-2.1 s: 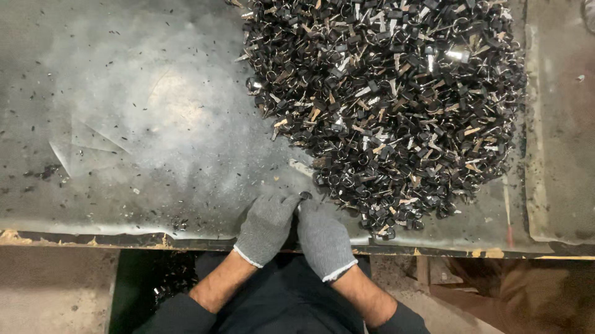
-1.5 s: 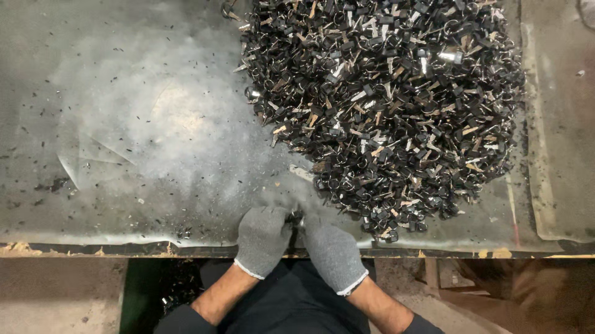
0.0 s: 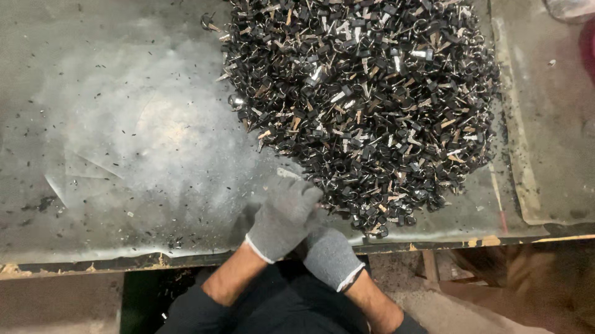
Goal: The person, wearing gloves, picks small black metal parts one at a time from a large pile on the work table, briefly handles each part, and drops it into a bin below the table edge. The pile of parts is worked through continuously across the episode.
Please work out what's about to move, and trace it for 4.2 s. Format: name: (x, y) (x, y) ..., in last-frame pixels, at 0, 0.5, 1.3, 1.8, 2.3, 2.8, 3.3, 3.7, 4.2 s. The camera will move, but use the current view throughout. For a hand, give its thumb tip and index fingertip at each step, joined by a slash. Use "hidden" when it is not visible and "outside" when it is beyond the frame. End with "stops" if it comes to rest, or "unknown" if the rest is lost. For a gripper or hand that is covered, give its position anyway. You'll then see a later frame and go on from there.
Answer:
small silver metal tool: hidden (296, 213) hidden hidden (306, 206) (296, 211) (295, 212) (294, 212) (294, 220)
left hand: (316, 210)/(315, 195) (281, 217)/(280, 209) (286, 214)/(282, 206) (281, 210)/(279, 205) (284, 214)/(282, 204) (285, 217)/(285, 205) (278, 217)/(283, 199) (280, 219)/(281, 209) (281, 227)/(281, 221)
right hand: (300, 244)/(303, 241) (292, 227)/(304, 215) (312, 214)/(316, 210) (304, 219)/(305, 211) (301, 216)/(309, 210) (301, 220)/(308, 204) (300, 225)/(301, 203) (295, 218)/(305, 208) (290, 235)/(296, 224)

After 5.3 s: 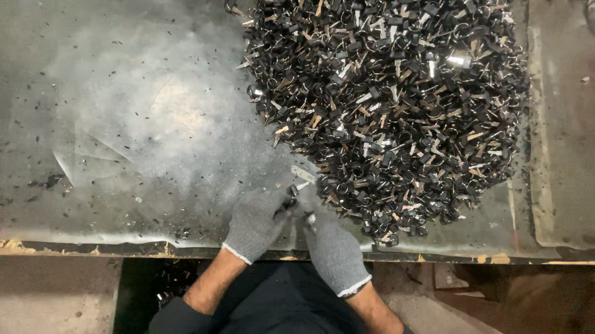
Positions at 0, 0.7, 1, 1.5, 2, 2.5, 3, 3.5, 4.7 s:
black-headed keys on a ring: (291, 195) (301, 200) (295, 196) (297, 196) (298, 210) (298, 209) hidden hidden hidden
black-headed keys on a ring: hidden hidden hidden hidden hidden hidden hidden (311, 206) (298, 200)
small silver metal tool: (311, 219) (301, 208) (303, 208) (297, 212) (298, 219) (305, 216) (304, 224) (303, 232) hidden
left hand: (286, 212)/(286, 202) (285, 216)/(294, 199) (287, 212)/(291, 201) (284, 219)/(293, 200) (286, 223)/(285, 218) (288, 225)/(286, 215) (317, 208)/(308, 192) (300, 194)/(301, 181) (289, 215)/(288, 209)
right hand: (309, 228)/(319, 208) (306, 217)/(312, 211) (310, 215)/(318, 189) (297, 226)/(307, 216) (306, 225)/(312, 221) (307, 228)/(316, 203) (309, 242)/(313, 228) (307, 244)/(316, 232) (312, 225)/(316, 218)

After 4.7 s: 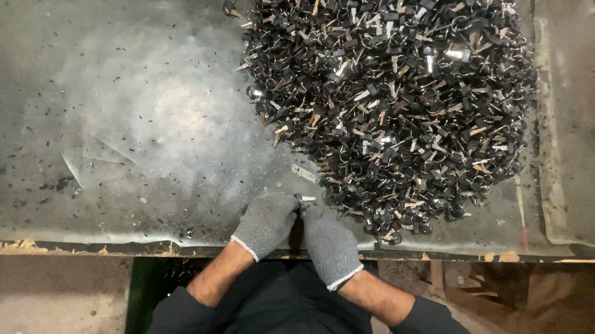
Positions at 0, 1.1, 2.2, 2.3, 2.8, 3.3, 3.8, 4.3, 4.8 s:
left hand: (292, 214)/(292, 208) (289, 213)/(293, 197) (292, 224)/(287, 228) (293, 225)/(286, 218) (299, 206)/(299, 184) (290, 217)/(293, 201) (288, 220)/(291, 210) (289, 219)/(296, 203) (290, 219)/(290, 203)
right hand: (316, 224)/(319, 217) (311, 225)/(317, 215) (310, 223)/(323, 214) (305, 225)/(312, 224) (310, 236)/(319, 229) (301, 220)/(307, 213) (315, 220)/(323, 213) (309, 225)/(315, 197) (310, 219)/(319, 203)

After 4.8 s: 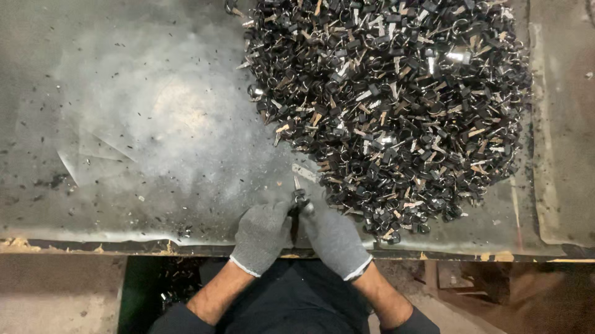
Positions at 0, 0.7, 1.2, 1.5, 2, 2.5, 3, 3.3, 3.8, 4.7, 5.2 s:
black-headed keys on a ring: hidden hidden hidden (310, 186) (306, 193) (310, 198) (312, 193) (312, 193) (313, 198) (312, 190) (311, 199)
small silver metal tool: (309, 208) (305, 215) (303, 223) (310, 226) (317, 213) (317, 209) hidden hidden hidden hidden (314, 213)
left hand: (288, 219)/(289, 203) (292, 221)/(289, 221) (325, 188)/(338, 174) (294, 204)/(299, 198) (300, 206)/(295, 187) (299, 215)/(304, 198) (300, 205)/(310, 182) (302, 207)/(311, 184) (300, 210)/(313, 187) (295, 206)/(309, 187) (297, 210)/(296, 200)
right hand: (308, 219)/(318, 203) (307, 224)/(313, 225) (304, 236)/(313, 220) (307, 237)/(319, 234) (315, 219)/(325, 209) (309, 220)/(317, 209) (319, 217)/(319, 206) (326, 215)/(327, 209) (322, 216)/(326, 208) (314, 219)/(316, 210) (313, 223)/(321, 210)

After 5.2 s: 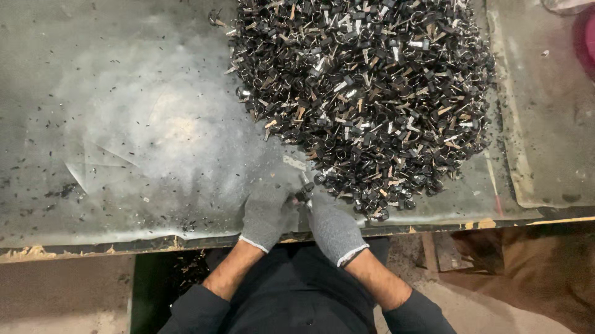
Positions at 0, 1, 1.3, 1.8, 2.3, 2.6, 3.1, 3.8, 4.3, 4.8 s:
left hand: (293, 202)/(291, 193) (292, 206)/(294, 192) (297, 197)/(296, 191) (290, 204)/(294, 190) (286, 199)/(295, 186) (288, 208)/(287, 200) (304, 203)/(300, 193) (302, 199)/(301, 177) (290, 202)/(297, 185) (296, 204)/(295, 194)
right hand: (308, 214)/(315, 201) (311, 211)/(317, 194) (310, 213)/(317, 211) (307, 210)/(314, 206) (305, 206)/(313, 201) (309, 213)/(309, 208) (303, 222)/(315, 207) (309, 227)/(314, 208) (303, 214)/(312, 207) (319, 205)/(321, 202)

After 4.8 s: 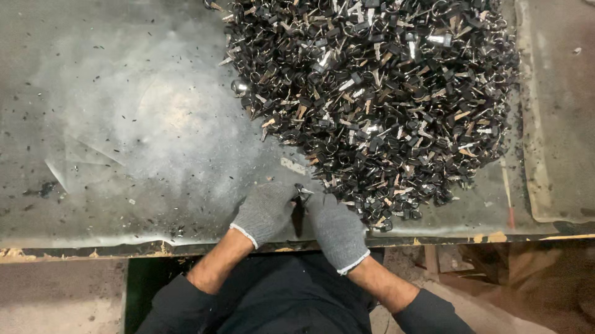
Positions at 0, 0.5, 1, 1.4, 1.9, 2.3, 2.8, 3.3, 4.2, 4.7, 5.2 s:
left hand: (295, 205)/(295, 194) (291, 211)/(292, 203) (288, 205)/(289, 181) (286, 207)/(291, 194) (291, 206)/(292, 200) (287, 208)/(294, 194) (290, 209)/(286, 205) (290, 208)/(290, 208) (285, 206)/(289, 196) (284, 211)/(297, 192) (291, 216)/(284, 209)
right hand: (319, 208)/(322, 204) (314, 217)/(318, 204) (310, 212)/(316, 208) (307, 212)/(315, 209) (308, 211)/(318, 206) (309, 213)/(310, 207) (310, 220)/(315, 205) (306, 208)/(315, 207) (306, 213)/(312, 210) (306, 214)/(309, 211) (311, 219)/(313, 192)

